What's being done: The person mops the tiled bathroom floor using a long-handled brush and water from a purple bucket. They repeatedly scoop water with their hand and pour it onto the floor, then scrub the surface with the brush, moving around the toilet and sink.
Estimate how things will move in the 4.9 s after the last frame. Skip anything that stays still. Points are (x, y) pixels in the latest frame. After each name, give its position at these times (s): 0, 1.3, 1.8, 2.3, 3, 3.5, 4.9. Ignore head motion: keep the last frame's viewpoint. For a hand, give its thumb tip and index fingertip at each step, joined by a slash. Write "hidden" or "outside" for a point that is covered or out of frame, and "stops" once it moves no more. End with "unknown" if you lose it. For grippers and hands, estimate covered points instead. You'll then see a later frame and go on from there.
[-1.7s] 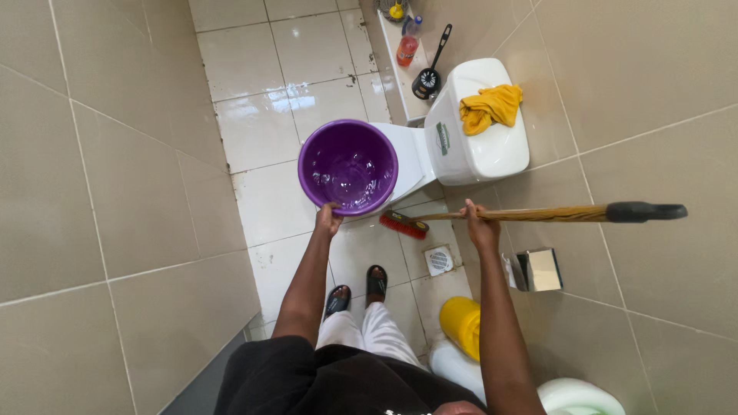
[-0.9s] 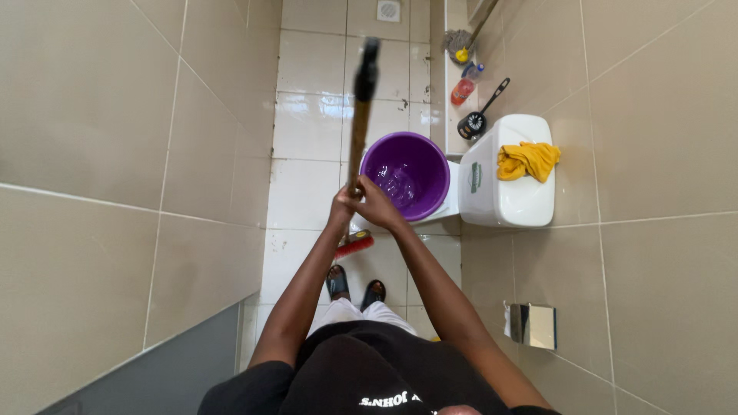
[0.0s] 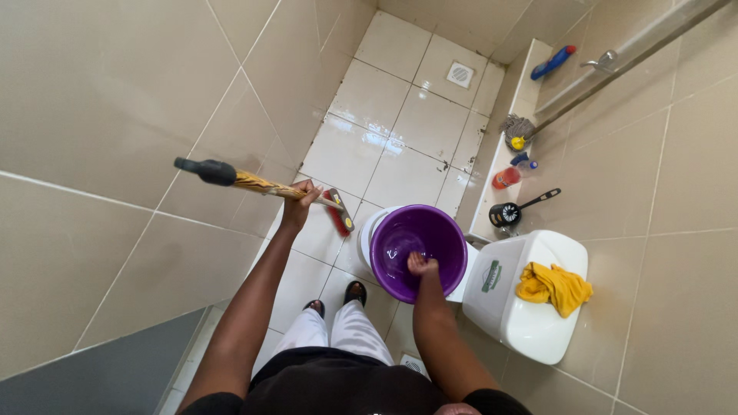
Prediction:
long-handled brush with red bristles: (288, 193) (303, 163) (298, 163) (316, 158) (319, 159) stops
left hand: (320, 186)/(305, 198) (333, 159)/(320, 169) (329, 159)/(317, 171) (345, 158)/(330, 168) (348, 160)/(333, 169) (349, 162)/(333, 173) (350, 166)/(334, 174)
right hand: (430, 250)/(414, 242) (436, 231)/(432, 228) (437, 202)/(426, 197) (438, 237)/(427, 233) (444, 203)/(433, 197) (435, 249)/(422, 244) (444, 240)/(434, 237)

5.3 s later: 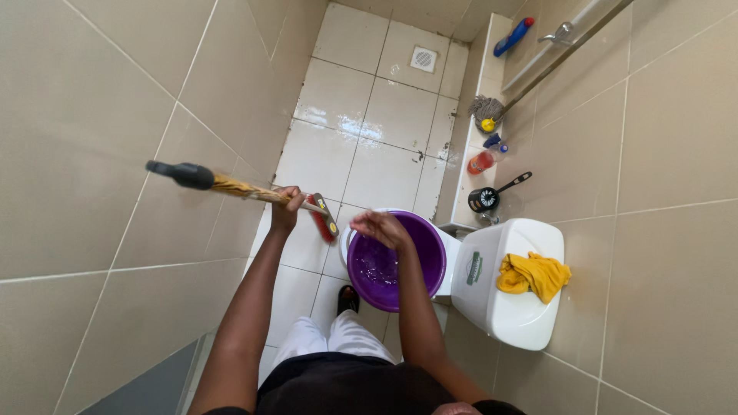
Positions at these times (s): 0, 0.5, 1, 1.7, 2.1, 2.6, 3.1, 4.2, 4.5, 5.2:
long-handled brush with red bristles: (272, 197) (282, 188) (290, 153) (258, 163) (268, 190) (318, 172) (350, 163) (390, 151) (392, 186) (388, 163)
left hand: (304, 195)/(290, 206) (302, 187)/(292, 197) (320, 150)/(316, 153) (285, 167)/(279, 167) (302, 201)/(288, 203) (337, 181)/(331, 178) (363, 173)/(358, 171) (399, 164)/(398, 161) (398, 210)/(396, 203) (386, 185)/(386, 180)
right hand: (368, 209)/(355, 219) (320, 120)/(314, 111) (284, 141)/(283, 143) (226, 209)/(239, 213) (237, 236)/(253, 246) (296, 207)/(310, 215) (328, 200)/(341, 205) (359, 186)/(372, 193) (368, 221)/(382, 237) (357, 193)/(369, 207)

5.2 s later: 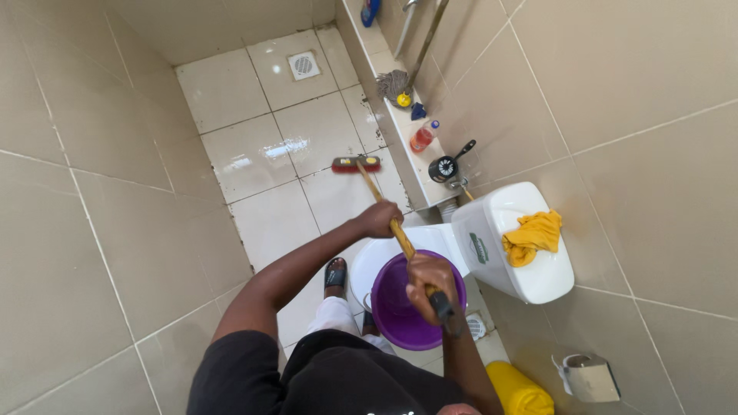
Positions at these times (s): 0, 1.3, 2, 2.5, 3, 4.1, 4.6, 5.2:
long-handled brush with red bristles: (394, 225) (273, 212) (264, 180) (292, 175) (377, 208) (343, 236) (399, 245) (326, 294)
left hand: (394, 231)/(391, 228) (290, 214)/(288, 217) (285, 174)/(273, 180) (311, 173)/(303, 177) (387, 215)/(385, 214) (346, 230)/(342, 232) (406, 236)/(403, 232) (340, 278)/(331, 283)
right hand: (408, 291)/(426, 295) (316, 254)/(330, 246) (283, 218)/(295, 214) (301, 230)/(309, 225) (389, 267)/(406, 273) (375, 305)/(388, 304) (430, 309)/(444, 315) (387, 337)/(404, 334)

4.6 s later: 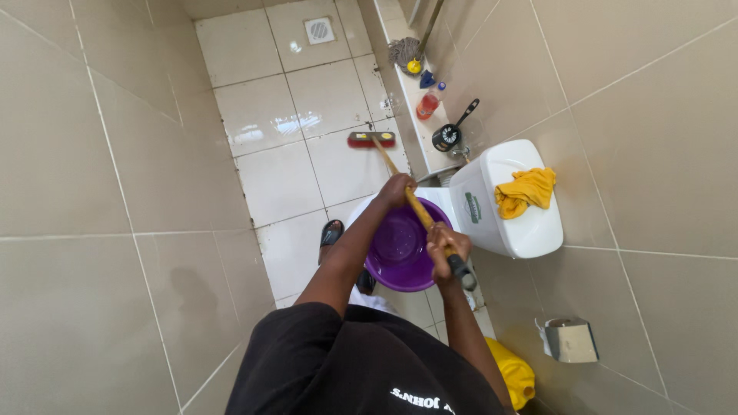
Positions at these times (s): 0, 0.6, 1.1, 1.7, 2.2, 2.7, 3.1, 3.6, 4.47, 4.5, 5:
long-handled brush with red bristles: (408, 194) (331, 230) (338, 229) (265, 286) (281, 379) outside outside outside outside outside outside
left hand: (414, 194)/(411, 190) (344, 224)/(334, 228) (360, 223)/(348, 224) (273, 269)/(266, 280) (273, 354)/(276, 369) outside outside outside outside outside (341, 377)/(347, 386)
right hand: (432, 247)/(444, 254) (387, 265)/(404, 265) (381, 276)/(395, 285) (319, 313)/(296, 278) (395, 280)/(392, 280) (400, 257)/(397, 263) (285, 333)/(286, 334) (414, 259)/(418, 272) (282, 381)/(277, 385) (276, 392)/(271, 393) outside

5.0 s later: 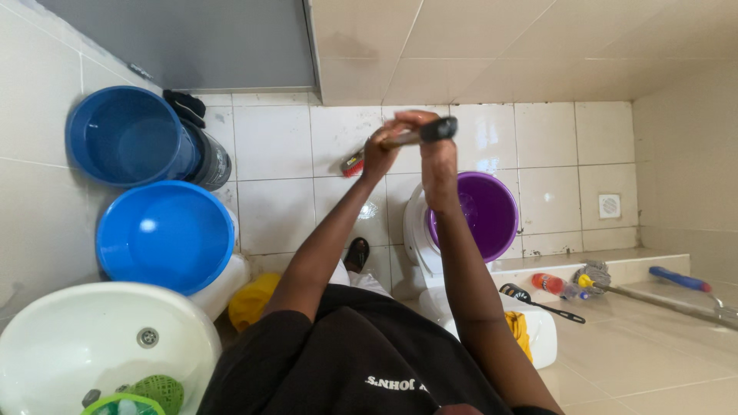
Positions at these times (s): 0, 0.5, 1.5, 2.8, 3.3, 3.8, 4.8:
long-handled brush with red bristles: (383, 145) (392, 181) (404, 201) (299, 176) (312, 168) (360, 178) (356, 171)
left hand: (399, 138)/(391, 145) (404, 180)/(399, 181) (417, 198)/(408, 207) (313, 180)/(305, 180) (331, 168)/(321, 172) (368, 186)/(365, 188) (375, 176)/(360, 176)
right hand: (444, 154)/(403, 119) (420, 220)/(433, 240) (479, 240)/(489, 258) (325, 225)/(337, 233) (337, 209)/(352, 219) (413, 224)/(425, 235) (409, 231)/(415, 240)

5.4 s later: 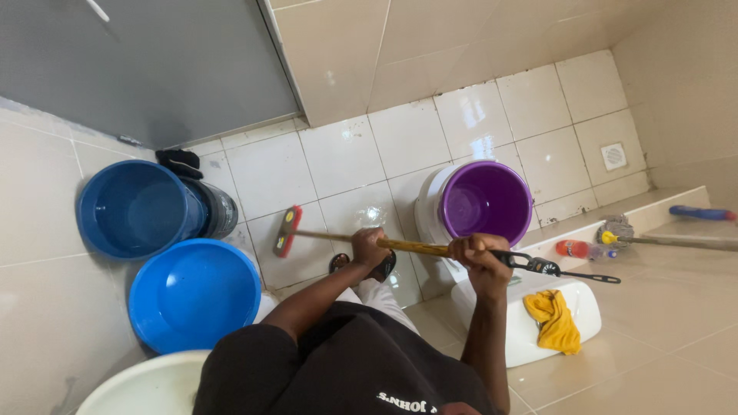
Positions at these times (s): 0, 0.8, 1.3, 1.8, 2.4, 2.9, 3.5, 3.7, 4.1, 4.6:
long-handled brush with red bristles: (381, 243) (359, 202) (414, 172) (467, 153) (426, 162) (553, 104) (512, 107) (562, 93) (509, 105) (515, 98)
left hand: (388, 242)/(381, 242) (364, 204)/(362, 207) (417, 172)/(412, 173) (476, 159)/(465, 160) (422, 164)/(414, 167) (542, 113)/(544, 114) (498, 121)/(498, 119) (544, 107)/(546, 107) (496, 119)/(495, 117) (505, 109)/(501, 109)
right hand: (475, 256)/(488, 261) (438, 225)/(445, 235) (452, 222)/(461, 235) (514, 198)/(522, 212) (513, 187)/(519, 195) (643, 138)/(648, 150) (626, 125)/(627, 138) (657, 124)/(661, 135) (623, 127)/(627, 137) (595, 146)/(605, 151)

